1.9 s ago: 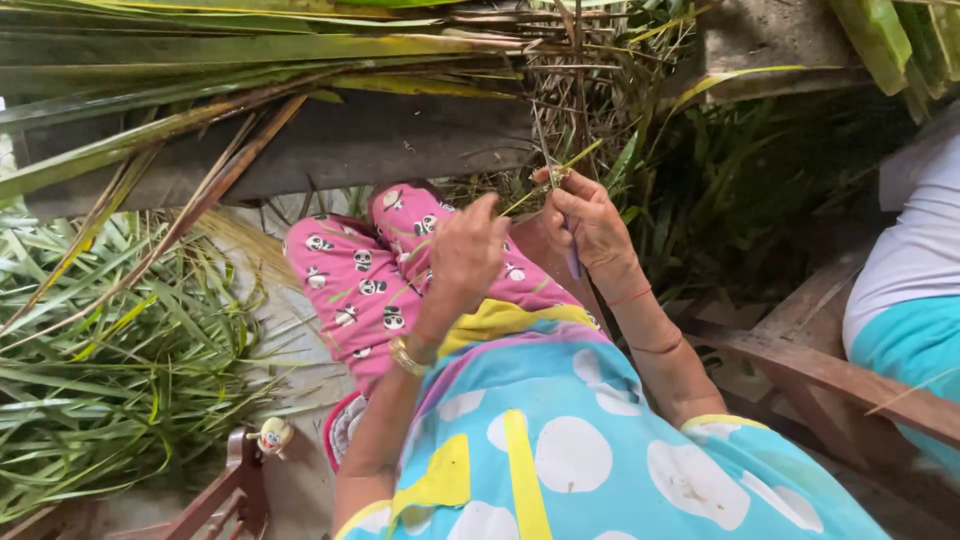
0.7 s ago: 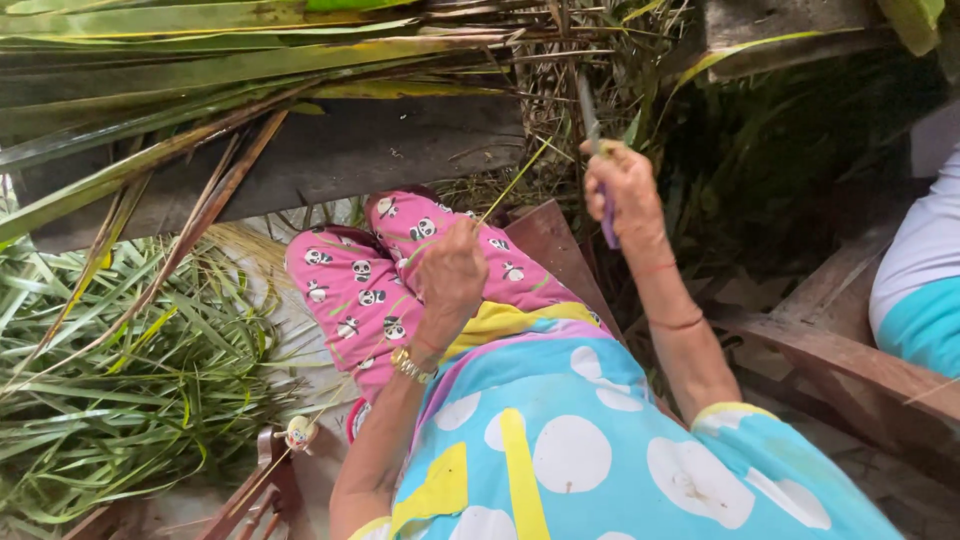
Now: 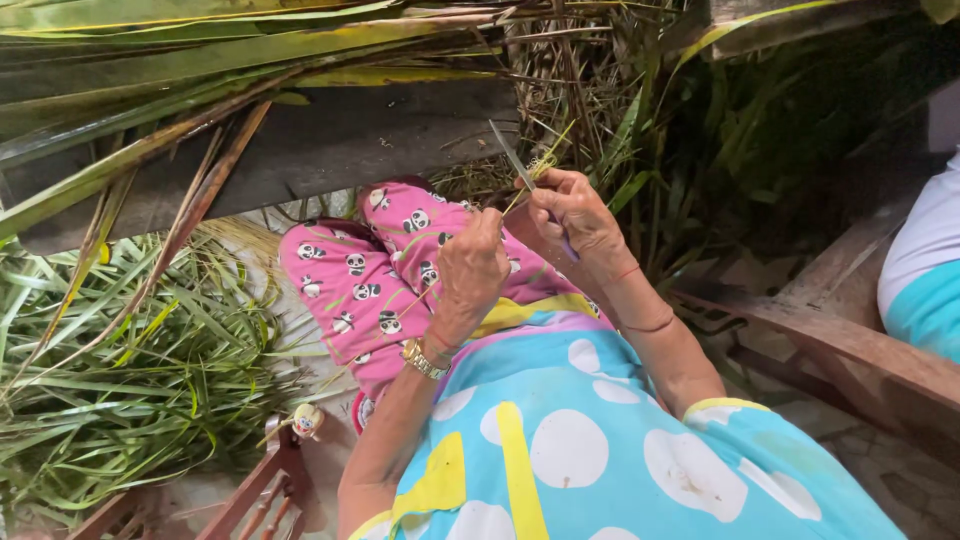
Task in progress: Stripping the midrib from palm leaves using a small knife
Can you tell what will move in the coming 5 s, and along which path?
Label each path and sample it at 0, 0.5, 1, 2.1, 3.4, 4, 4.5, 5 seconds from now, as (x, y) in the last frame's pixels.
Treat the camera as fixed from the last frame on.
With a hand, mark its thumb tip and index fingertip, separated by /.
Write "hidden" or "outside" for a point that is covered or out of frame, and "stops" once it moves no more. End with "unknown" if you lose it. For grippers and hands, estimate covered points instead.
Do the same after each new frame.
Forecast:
small knife with purple handle: (533, 187) (594, 141) (537, 184) (567, 164) (610, 138) (535, 185) (573, 182) (533, 191)
left hand: (491, 234)/(496, 236) (476, 239)/(481, 236) (494, 235)/(499, 233) (494, 234)/(499, 238) (486, 231)/(493, 238) (506, 217)/(506, 219) (494, 217)/(494, 218) (506, 222)/(508, 224)
right hand: (529, 194)/(523, 182) (584, 144)/(576, 135) (533, 185)/(532, 183) (557, 157)/(548, 156) (597, 133)/(585, 127) (532, 189)/(530, 183) (561, 169)/(552, 155) (531, 196)/(525, 187)

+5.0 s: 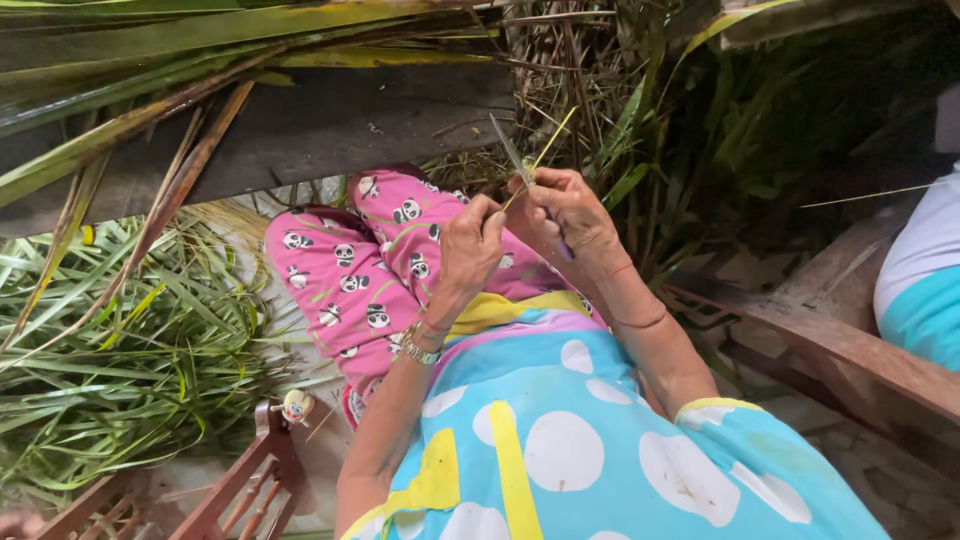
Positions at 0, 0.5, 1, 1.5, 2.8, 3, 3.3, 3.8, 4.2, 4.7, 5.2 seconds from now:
small knife with purple handle: (530, 185) (584, 127) (535, 167) (572, 159) (658, 190) (652, 186) (666, 181) (650, 166) (582, 162) (530, 185) (527, 191)
thin yellow palm midrib: (468, 247) (443, 272) (471, 251) (448, 269) (303, 218) (282, 215) hidden hidden hidden hidden hidden
left hand: (501, 216)/(503, 217) (476, 234)/(479, 237) (497, 222)/(504, 227) (469, 238)/(478, 243) (292, 176)/(313, 164) (247, 164)/(254, 156) (282, 153)/(282, 142) (289, 140)/(285, 125) (272, 194)/(269, 185) (270, 173)/(270, 164) (253, 140)/(243, 129)
right hand: (527, 190)/(522, 180) (575, 138)/(564, 125) (532, 179)/(523, 169) (563, 159)/(555, 151) (646, 195)/(643, 192) (641, 190)/(637, 186) (654, 191)/(650, 185) (641, 181)/(638, 181) (573, 172)/(578, 170) (521, 192)/(535, 180) (510, 190)/(529, 181)

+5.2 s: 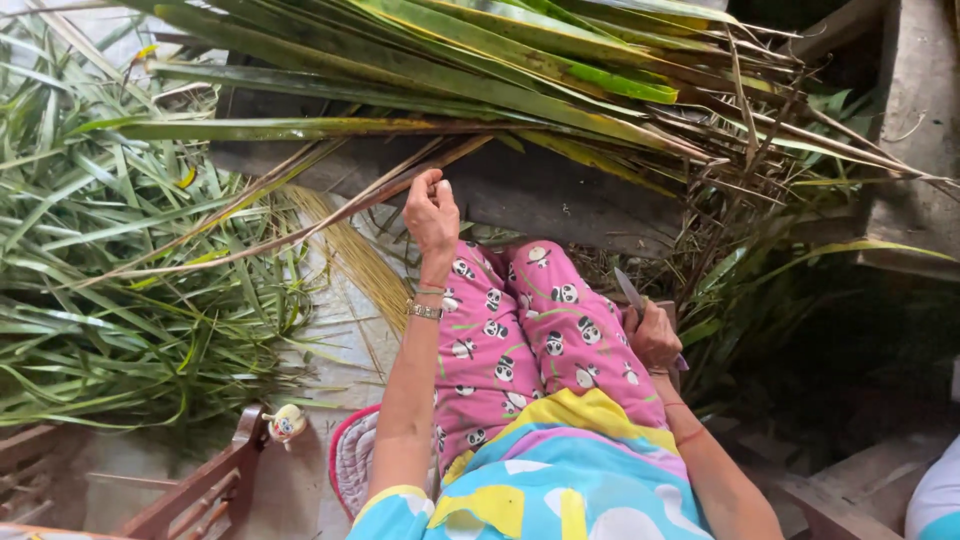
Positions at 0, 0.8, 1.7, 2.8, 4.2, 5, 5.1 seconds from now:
small knife with purple handle: (642, 310) (650, 310) (648, 294) (699, 240) (696, 324) (701, 337) (700, 338)
long palm leaf with yellow midrib: (300, 127) (345, 132) (477, 146) (659, 195) (695, 173) (687, 191) (686, 192)
left hand: (442, 181)/(438, 170) (470, 133)/(469, 143) (647, 218)/(640, 215) (512, 206)/(532, 178) (634, 270)/(641, 267) (636, 279)/(637, 277) (636, 279)/(636, 278)
right hand: (629, 304)/(644, 303) (636, 306)/(651, 305) (633, 296)/(650, 294) (701, 237)/(686, 249) (681, 327)/(691, 307) (686, 337)/(695, 318) (686, 337)/(695, 318)

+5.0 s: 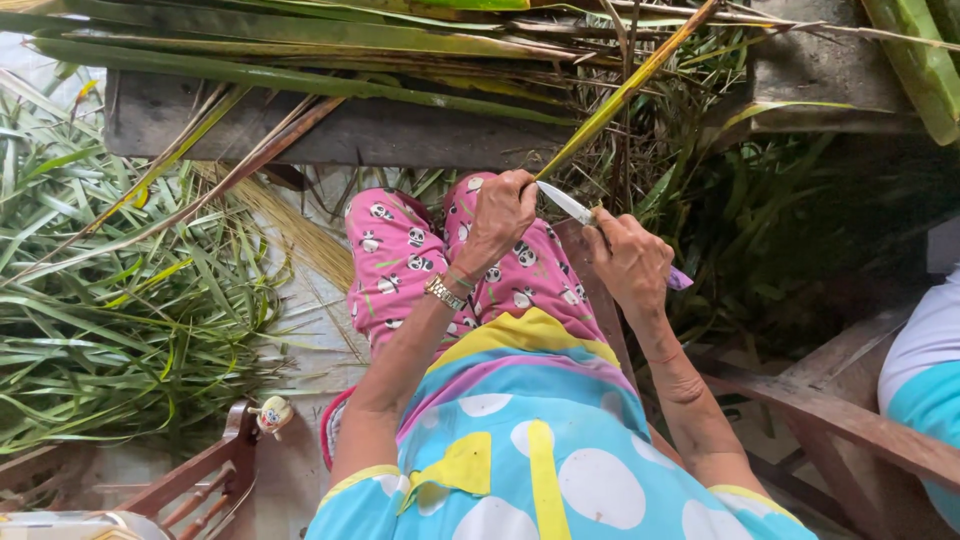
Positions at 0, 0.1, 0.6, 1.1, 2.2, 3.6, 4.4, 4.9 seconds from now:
small knife with purple handle: (600, 226) (599, 228) (594, 219) (593, 158) (605, 198) (670, 278) (620, 225) (608, 230)
long palm leaf with yellow midrib: (607, 108) (606, 110) (601, 97) (602, 98) (620, 137) (615, 80) (681, 150) (678, 157)
left hand: (535, 186)/(538, 185) (536, 187)/(538, 187) (524, 182)/(523, 187) (515, 197)/(516, 202) (560, 205)/(565, 197) (601, 197)/(609, 199) (596, 224)/(600, 235) (595, 227)/(601, 234)
right hand: (584, 229)/(592, 210) (584, 229)/(593, 210) (574, 222)/(583, 199) (575, 158)/(587, 144) (578, 197)/(576, 203) (656, 261)/(675, 267) (610, 240)/(613, 209) (600, 243)/(606, 219)

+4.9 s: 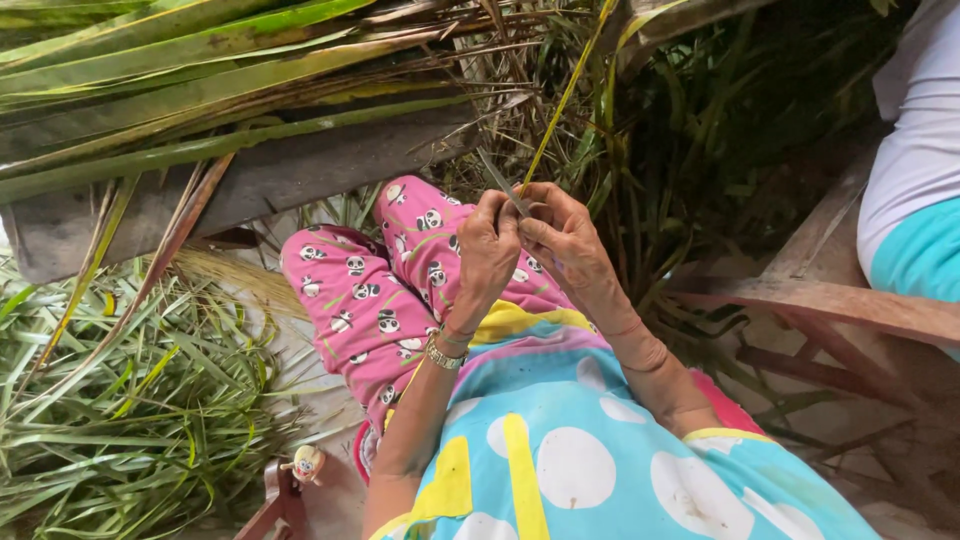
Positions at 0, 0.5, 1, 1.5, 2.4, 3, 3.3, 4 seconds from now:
small knife with purple handle: (519, 204) (531, 199) (570, 172) (562, 159) (579, 142) (601, 145) (593, 191) (573, 198)
long palm leaf with yellow midrib: (561, 108) (546, 104) (555, 147) (546, 154) (494, 230) (454, 285) (421, 263) (519, 112)
left hand: (509, 203)/(517, 208) (510, 223)/(515, 232) (478, 284)/(481, 294) (458, 302)/(464, 314) (372, 381)/(378, 393) (331, 410)/(334, 427) (316, 397)/(322, 408) (491, 213)/(493, 211)
right hand: (515, 220)/(514, 194) (524, 198)/(516, 186) (560, 144)/(553, 139) (555, 142)/(546, 137) (576, 134)/(566, 131) (606, 127)/(595, 127) (591, 172)/(591, 183) (559, 206)/(572, 191)

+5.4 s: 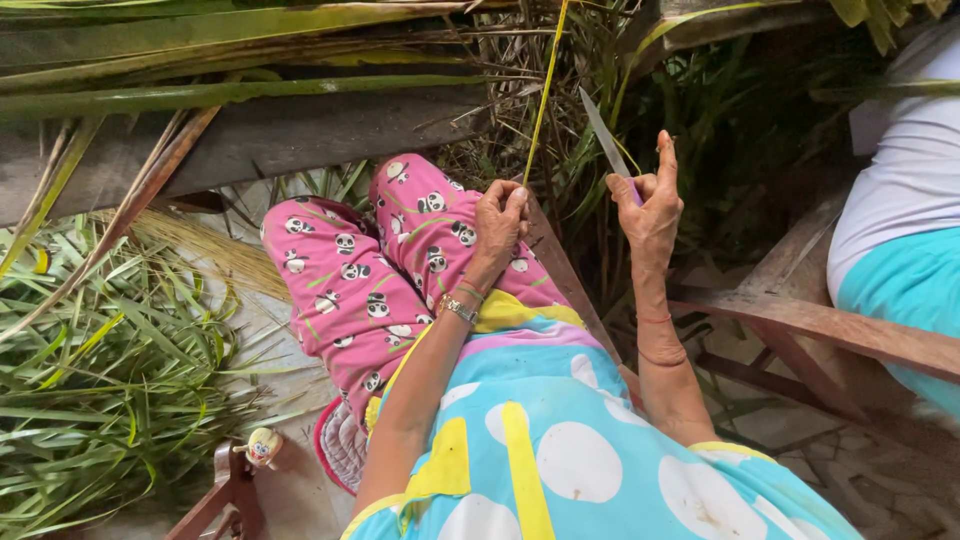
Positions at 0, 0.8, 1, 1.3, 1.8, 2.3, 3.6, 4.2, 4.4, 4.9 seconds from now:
small knife with purple handle: (618, 162) (562, 183) (536, 201) (520, 209) (516, 216) (511, 217) (511, 194) (534, 195) (544, 190) (564, 154)
long palm leaf with yellow midrib: (543, 98) (564, 34) (567, 48) (573, 53) (574, 60) (572, 59) (565, 75) (565, 52) (565, 55) (584, 63)
left hand: (523, 187)/(524, 188) (521, 192)/(523, 193) (520, 196)/(521, 199) (517, 201)/(517, 203) (508, 215)/(509, 219) (506, 216)/(507, 221) (515, 199)/(514, 207) (524, 204)/(528, 212) (532, 211)/(536, 219) (531, 232)/(534, 241)
right hand: (610, 175)/(661, 134) (562, 202)/(572, 181) (536, 215)/(535, 191) (524, 225)/(520, 196) (518, 228)/(512, 201) (511, 232)/(507, 210) (515, 213)/(514, 197) (531, 186)/(528, 170) (541, 176)/(535, 161) (566, 150)/(554, 138)

